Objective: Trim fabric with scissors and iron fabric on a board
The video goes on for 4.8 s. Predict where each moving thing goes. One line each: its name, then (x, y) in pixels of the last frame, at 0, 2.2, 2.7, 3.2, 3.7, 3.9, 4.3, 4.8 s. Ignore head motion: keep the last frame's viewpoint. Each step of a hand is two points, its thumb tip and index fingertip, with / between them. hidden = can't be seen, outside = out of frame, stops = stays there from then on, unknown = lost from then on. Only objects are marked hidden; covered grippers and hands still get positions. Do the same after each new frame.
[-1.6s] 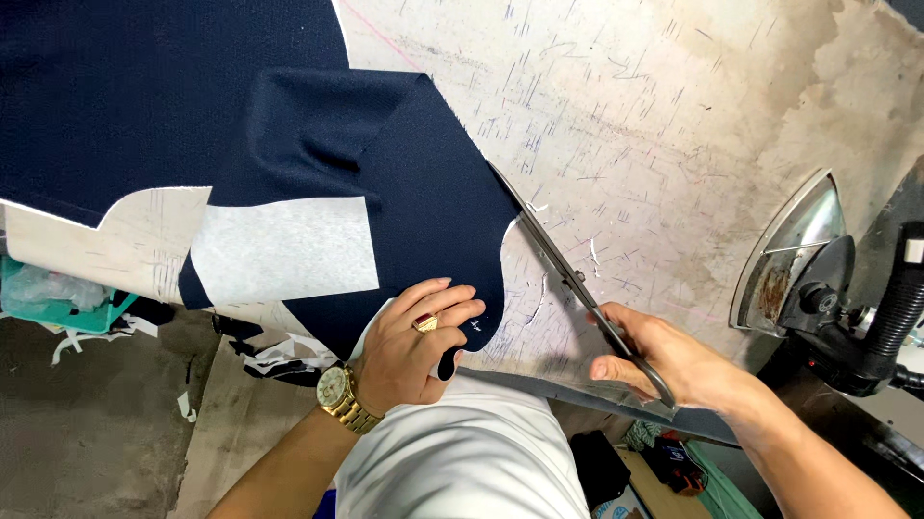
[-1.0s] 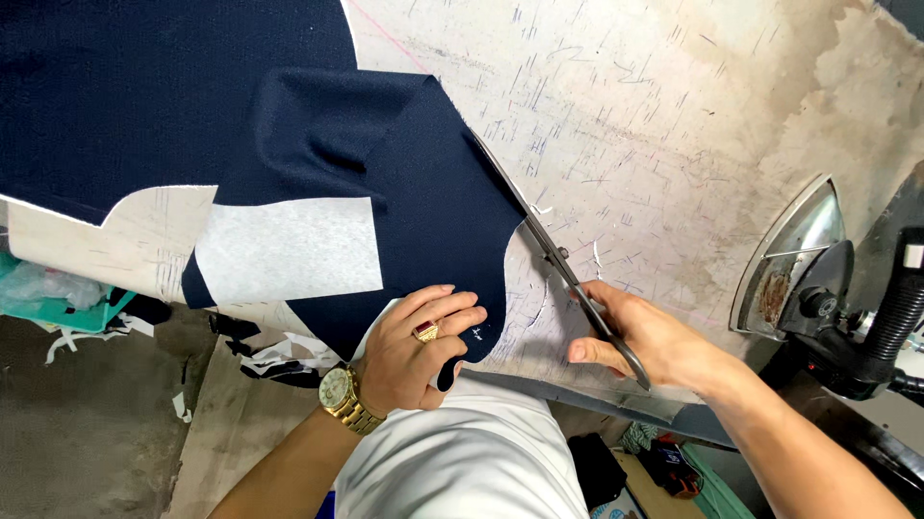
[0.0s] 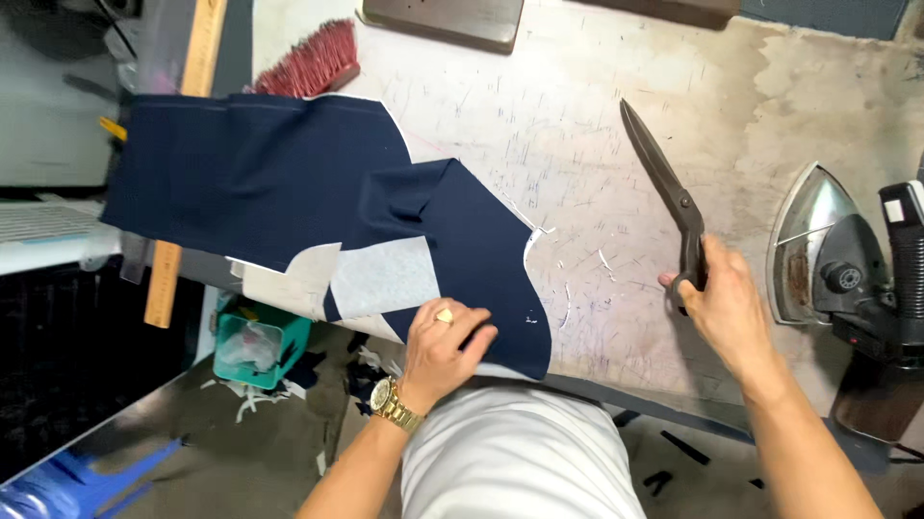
large metal tailor's scissors: (683, 205) (688, 215) (688, 215) (688, 215) (688, 215) (692, 217) (685, 100) (700, 98)
navy fabric piece with white interfacing: (448, 259) hidden hidden hidden (501, 288) (501, 235) (530, 228) (519, 227)
red hand brush: (306, 65) (521, 439) (501, 506) outside stops
left hand: (497, 329)/(491, 319) (471, 385)/(463, 367) (454, 459)/(452, 436) (261, 63)/(250, 19) (445, 261)/(454, 244) (347, 198)/(340, 164) (485, 239)/(492, 218) (590, 270)/(600, 231)

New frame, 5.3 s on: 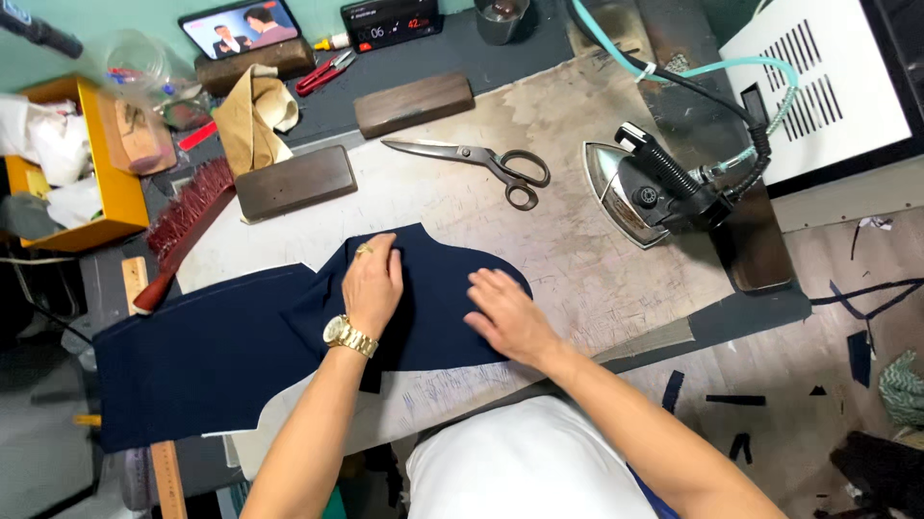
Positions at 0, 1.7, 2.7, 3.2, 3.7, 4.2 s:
large metal tailor's scissors: (478, 156) (478, 156) (476, 144) (481, 129) stops
navy fabric piece with white interfacing: (419, 303) (354, 330) (365, 334) (368, 342) (355, 329) (456, 286)
red hand brush: (185, 228) (487, 268) (411, 238) (286, 232) (174, 207) (174, 207)
left hand: (393, 255)/(395, 240) (444, 321)/(459, 308) (406, 289)/(390, 272) (266, 294)/(271, 280) (282, 301)/(290, 296) (466, 364)/(452, 313)
right hand: (481, 303)/(481, 282) (409, 411)/(394, 398) (498, 158)/(510, 144) (452, 325)/(450, 319) (427, 379)/(411, 368) (539, 277)/(565, 243)

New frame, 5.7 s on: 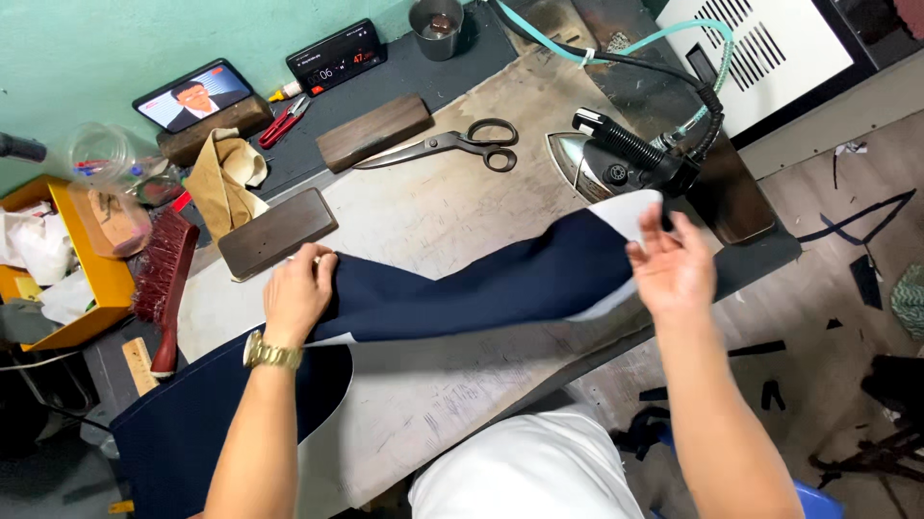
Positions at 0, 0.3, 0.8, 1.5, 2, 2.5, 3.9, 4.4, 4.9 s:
large metal tailor's scissors: (445, 141) (445, 141) (445, 141) (441, 131) (411, 121) stops
navy fabric piece with white interfacing: (484, 288) (483, 268) (405, 271) (399, 261) stops
steam iron with black handle: (614, 166) (614, 166) (614, 166) (614, 166) (614, 166) (607, 163) (527, 185) (525, 178) (523, 178)
long brown wooden block: (375, 133) (375, 133) (375, 133) (375, 133) (375, 133) (375, 133) (375, 133) (366, 106) (346, 108)
left hand: (337, 256)/(343, 260) (401, 315)/(381, 280) (269, 264)/(263, 269) (427, 147)/(413, 131) (387, 252)/(371, 229) (379, 259)/(360, 237) (338, 219)/(323, 199) (346, 147)/(326, 111) (331, 157)/(317, 119)
right hand: (680, 217)/(673, 226) (590, 253)/(618, 235) (470, 251)/(482, 225) (485, 246)/(491, 220) (572, 206)/(577, 183) (627, 171)/(621, 134) (500, 181)/(531, 170) (499, 176)/(530, 166) (498, 172)/(531, 170)

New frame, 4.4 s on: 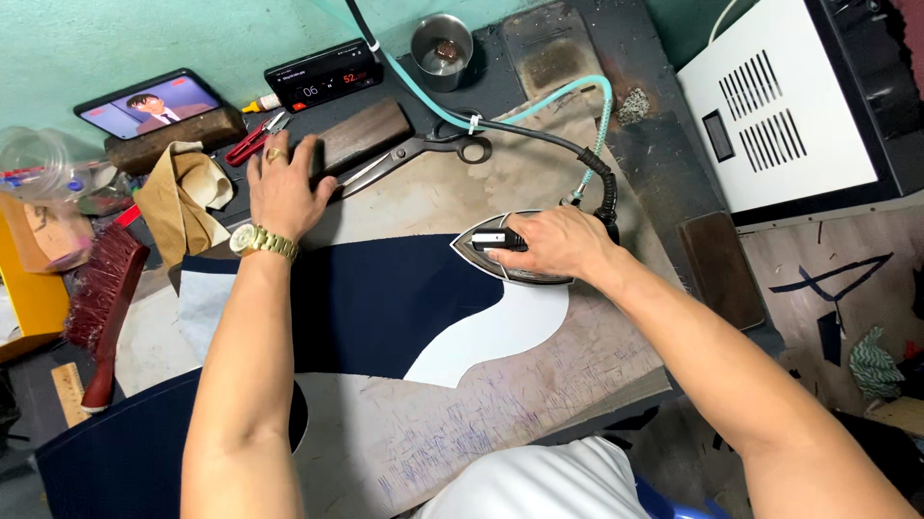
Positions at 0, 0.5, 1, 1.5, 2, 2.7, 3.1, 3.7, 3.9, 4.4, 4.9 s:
steam iron with black handle: (520, 248) (518, 250) (472, 281) (402, 254) (483, 216) (522, 276) (527, 257) (518, 253) stops
long brown wooden block: (354, 140) (330, 143) (325, 392) (326, 396) (329, 395) (333, 390) (333, 390) (335, 391) (336, 391) (371, 369) (350, 259)
left hand: (328, 179)/(308, 138) (309, 191)/(297, 148) (342, 437)/(316, 419) (350, 421)/(318, 406) (353, 416)/(318, 405) (350, 412)/(316, 404) (347, 414)/(317, 406) (348, 411)/(315, 405) (347, 411)/(315, 406) (374, 396)/(344, 383) (343, 311)/(330, 280)
right hand: (493, 256)/(527, 243) (491, 253)/(527, 247) (462, 314)/(491, 277) (356, 254)/(394, 231) (446, 196)/(494, 193) (503, 294)/(541, 271) (505, 242)/(551, 245) (496, 254)/(533, 234) (495, 255)/(532, 235) (490, 258)/(528, 235) (492, 252)/(537, 236)

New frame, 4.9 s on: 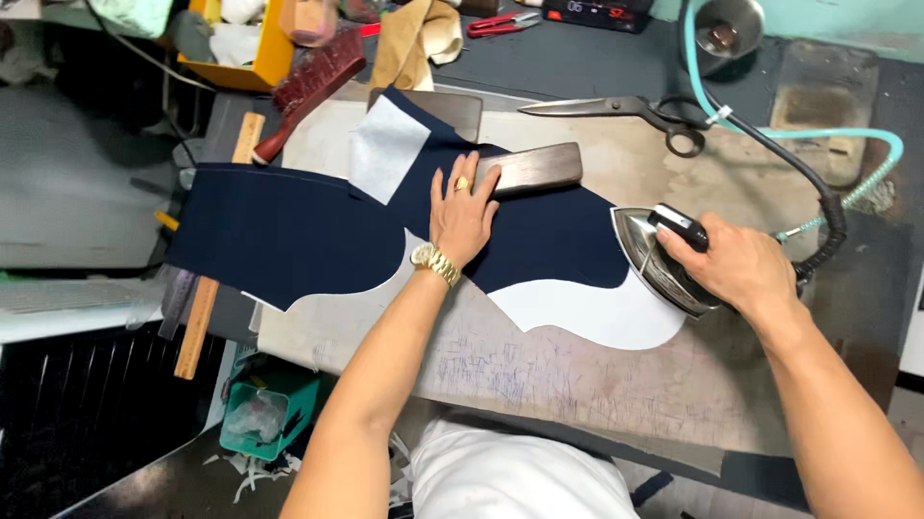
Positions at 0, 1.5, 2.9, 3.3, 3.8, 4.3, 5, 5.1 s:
large metal tailor's scissors: (624, 107) (604, 98) (443, 319) (432, 356) (426, 370) (410, 358) (407, 353) (404, 352)
navy fabric piece with white edging: (289, 234) (298, 273) (345, 273) (337, 274) (332, 263) (325, 260) stops
left hand: (490, 209)/(501, 177) (396, 264)/(385, 259) (402, 323)/(399, 317) (409, 336)/(405, 329) (409, 328)/(396, 335) (395, 327)/(392, 332) stops
right hand: (664, 238)/(714, 253) (655, 140)/(653, 116) (425, 374)/(444, 357) (428, 415)/(443, 429) (418, 427)/(434, 447) (392, 406)/(409, 415) (386, 400)/(406, 411) (384, 400)/(405, 418)

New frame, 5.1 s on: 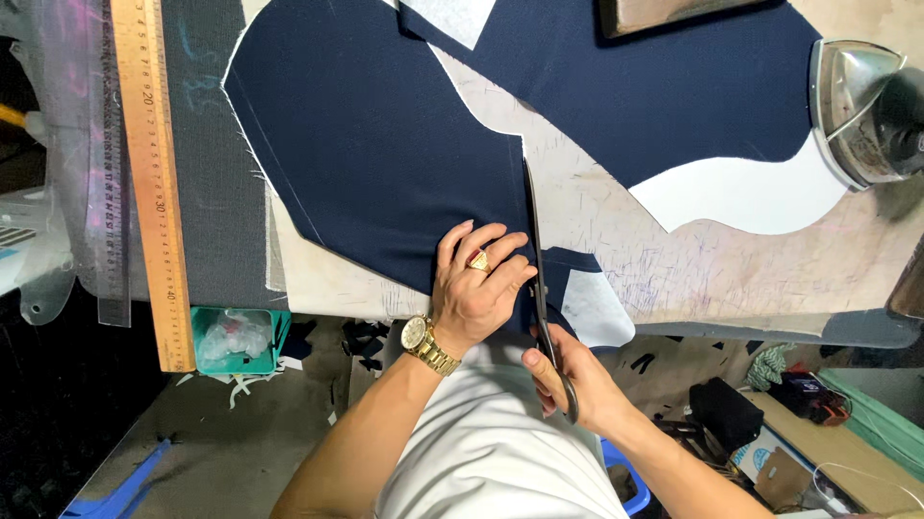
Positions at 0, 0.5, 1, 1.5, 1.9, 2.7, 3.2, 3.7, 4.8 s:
large metal tailor's scissors: (539, 288) (537, 270) (541, 268) (640, 285) (654, 254) (705, 244) stops
navy fabric piece with white edging: (401, 166) (400, 161) (406, 161) (416, 193) (473, 162) stops
steam iron with black handle: (873, 115) (873, 115) (873, 115) (873, 115) (873, 115) (884, 115) (891, 112) (891, 112) outside
long brown wooden block: (679, 12) (679, 12) (679, 12) (679, 12) (679, 12) outside outside outside outside
wide dark wooden block: (912, 285) (912, 285) (912, 285) (912, 285) (912, 285) (912, 285) outside (763, 285) outside
left hand: (532, 262)/(523, 265) (536, 265)/(525, 262) (538, 263)/(525, 259) (552, 149)/(528, 124) (418, 371)/(409, 387) (690, 30)/outside outside (767, 306)/(880, 257) (792, 54)/outside
right hand: (523, 354)/(536, 361) (520, 335)/(521, 328) (522, 328)/(520, 329) (618, 347)/(606, 325) (642, 301)/(656, 275) outside (923, 253)/outside (799, 312)/(819, 278) outside

